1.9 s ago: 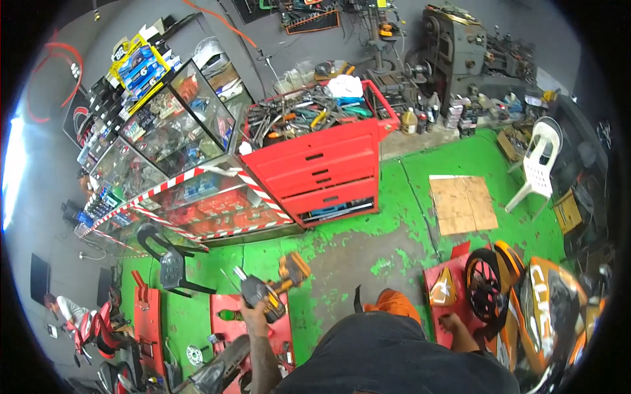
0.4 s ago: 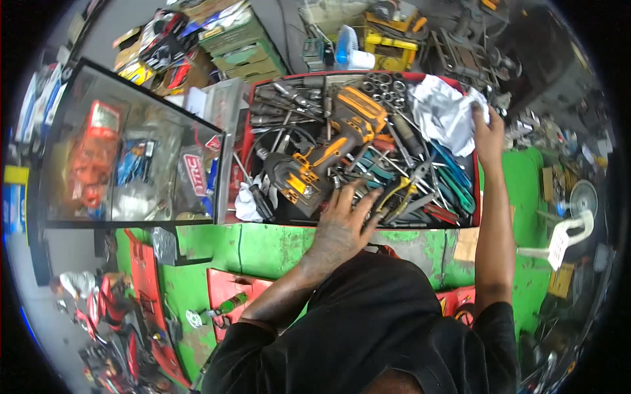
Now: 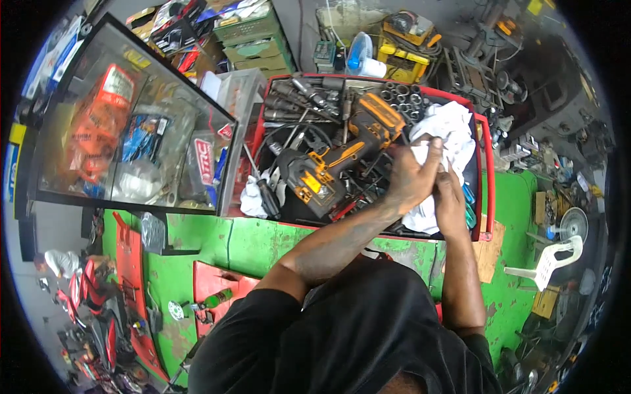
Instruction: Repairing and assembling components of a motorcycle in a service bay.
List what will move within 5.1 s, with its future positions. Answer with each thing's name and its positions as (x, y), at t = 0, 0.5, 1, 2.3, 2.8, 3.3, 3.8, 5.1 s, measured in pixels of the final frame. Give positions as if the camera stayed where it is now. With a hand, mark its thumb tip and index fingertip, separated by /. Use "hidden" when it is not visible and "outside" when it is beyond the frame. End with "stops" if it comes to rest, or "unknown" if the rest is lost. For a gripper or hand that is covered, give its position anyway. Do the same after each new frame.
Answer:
large white cloth: (441, 158) (438, 156) (464, 124) (453, 136) stops
small white rag: (253, 198) (253, 198) (251, 200) (463, 261) (530, 321) (546, 327) (569, 322) outside
left hand: (441, 145)/(441, 144) (378, 151)/(368, 110) (256, 211)/(245, 204) (441, 257)/(454, 238) (518, 322)/(533, 315) (539, 322)/(543, 322) (566, 323)/(566, 331) outside
right hand: (438, 172)/(433, 160) (491, 118)/(493, 100) (441, 134)/(447, 125) (512, 282)/(487, 269) (534, 317)/(535, 304) (542, 335)/(549, 327) (564, 323)/(567, 316) unknown

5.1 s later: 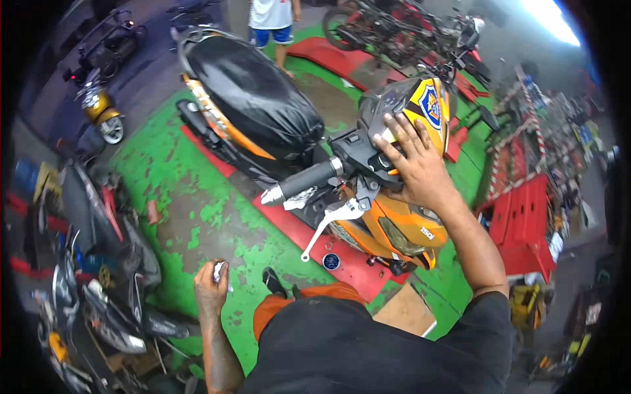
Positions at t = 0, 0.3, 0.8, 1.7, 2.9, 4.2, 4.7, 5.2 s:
small white rag: (220, 273) (239, 238) (279, 192) (292, 185) (262, 168) (274, 182) (376, 324) (378, 307)
left hand: (227, 269)/(222, 266) (246, 232)/(243, 227) (294, 190)/(285, 173) (314, 192)/(306, 170) (283, 172)/(275, 159) (285, 180)/(286, 167) (367, 324)/(373, 307) (363, 317)/(382, 297)
right hand: (390, 187)/(384, 138) (396, 191)/(374, 131) (403, 151)/(401, 112) (449, 180)/(430, 181) (436, 145)/(427, 137) (446, 171)/(432, 164) (353, 332)/(353, 318) (387, 296)/(373, 289)

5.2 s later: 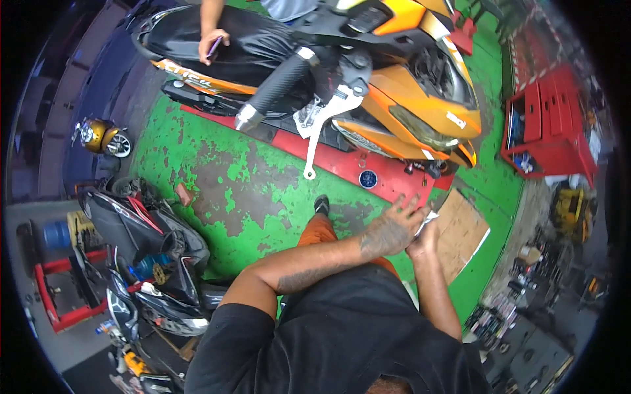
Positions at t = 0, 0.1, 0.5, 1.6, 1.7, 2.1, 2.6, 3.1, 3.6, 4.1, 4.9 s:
small white rag: (427, 221) hidden hidden hidden hidden hidden hidden hidden (487, 18) outside outside
silver combination wrench: hidden hidden hidden (306, 193) (327, 196) (418, 207) (513, 175) (494, 79) (480, 36) outside outside
left hand: (413, 235)/(429, 208) (399, 229)/(409, 205) (328, 155)/(329, 152) (301, 204)/(302, 204) (310, 219)/(308, 220) (412, 215)/(402, 215) (510, 177)/(505, 172) (500, 85)/(491, 84) (486, 35)/(472, 36) outside outside
right hand: (435, 206)/(418, 200) (415, 199)/(401, 199) (423, 248)/(422, 253) (398, 313)/(399, 315) (410, 310)/(408, 312) (476, 270)/(466, 276) (514, 230)/(510, 229) (526, 131)/(522, 133) (475, 8)/(471, 12) outside outside

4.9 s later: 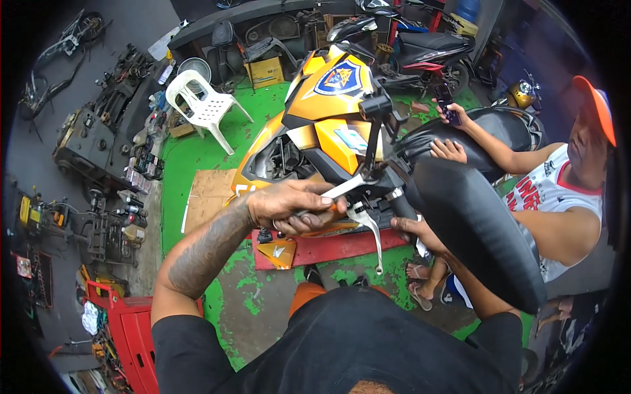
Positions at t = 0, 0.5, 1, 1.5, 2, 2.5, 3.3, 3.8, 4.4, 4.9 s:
small white rag: (421, 253) (412, 231) (390, 174) (403, 142) (395, 145) (397, 143) (398, 142) (403, 151) (398, 173) (395, 190)
silver combination wrench: (341, 189) (363, 193) (360, 201) (271, 223) (243, 212) (287, 208) (357, 104) (363, 97) (370, 90) (379, 94)
black side mirror with phone holder on its stem: (473, 227) (473, 227) (494, 130) (440, 52) (413, 44) (389, 40) (371, 52) (368, 57) (463, 125) (530, 223)
left hand: (329, 197)/(340, 209) (366, 209)/(382, 216) (363, 228)/(378, 233) (278, 241)/(286, 244) (254, 223)/(260, 224) (280, 224)/(288, 220) (373, 152)/(346, 119) (378, 149)/(363, 120) (378, 141)/(358, 119) (383, 145)/(362, 123)
right hand: (392, 224)/(400, 225) (391, 206)/(398, 201) (411, 128)/(381, 144) (407, 100)/(390, 127) (371, 117)/(380, 124) (370, 119)/(372, 126) (375, 112)/(379, 129) (381, 146)/(377, 137) (384, 151)/(392, 129) (439, 161)/(418, 172)

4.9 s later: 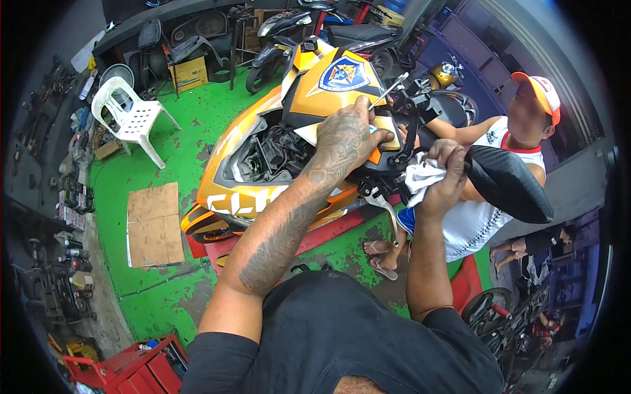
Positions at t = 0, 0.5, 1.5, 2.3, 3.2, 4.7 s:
small white rag: (422, 176) (434, 146) hidden (414, 181) hidden hidden
black side mirror with phone holder on its stem: (503, 183) (444, 65) (453, 79) (458, 79) (484, 133) (466, 100)
right hand: (458, 151)/(438, 160) (451, 104)/(425, 122) (418, 141)/(431, 136) (445, 121)/(420, 131) (418, 143)/(424, 137) (428, 150)/(418, 141)

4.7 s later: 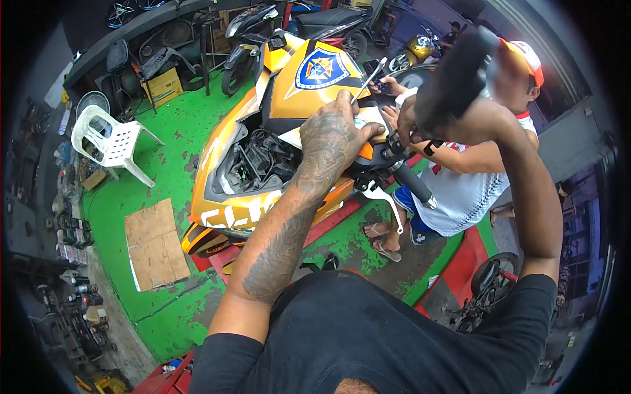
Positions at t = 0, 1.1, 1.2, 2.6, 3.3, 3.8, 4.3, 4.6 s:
small white rag: hidden (390, 182) (398, 190) (379, 193) (372, 208) (371, 199) (379, 196) (372, 200)
silver combination wrench: (366, 84) (366, 86) (367, 86) (372, 59) (421, 193) (338, 55) (409, 79) (379, 76)
black side mirror with phone holder on its stem: (456, 81) (498, 161) (494, 138) (407, 45) (492, 169) (464, 87) (431, 52) (394, 41)
left hand: (378, 133)/(350, 112) (379, 135)/(350, 115) (375, 136)/(349, 114) (403, 90)/(381, 92) (428, 182)/(455, 166) (377, 85)/(383, 71) (420, 116)/(424, 111) (410, 116)/(412, 110)
right hand: (421, 137)/(409, 128) (424, 127)/(406, 124) (424, 127)/(404, 126) (413, 138)/(396, 135) (381, 159)/(393, 143) (389, 158)/(390, 134) (402, 156)/(406, 139) (381, 173)/(400, 154)

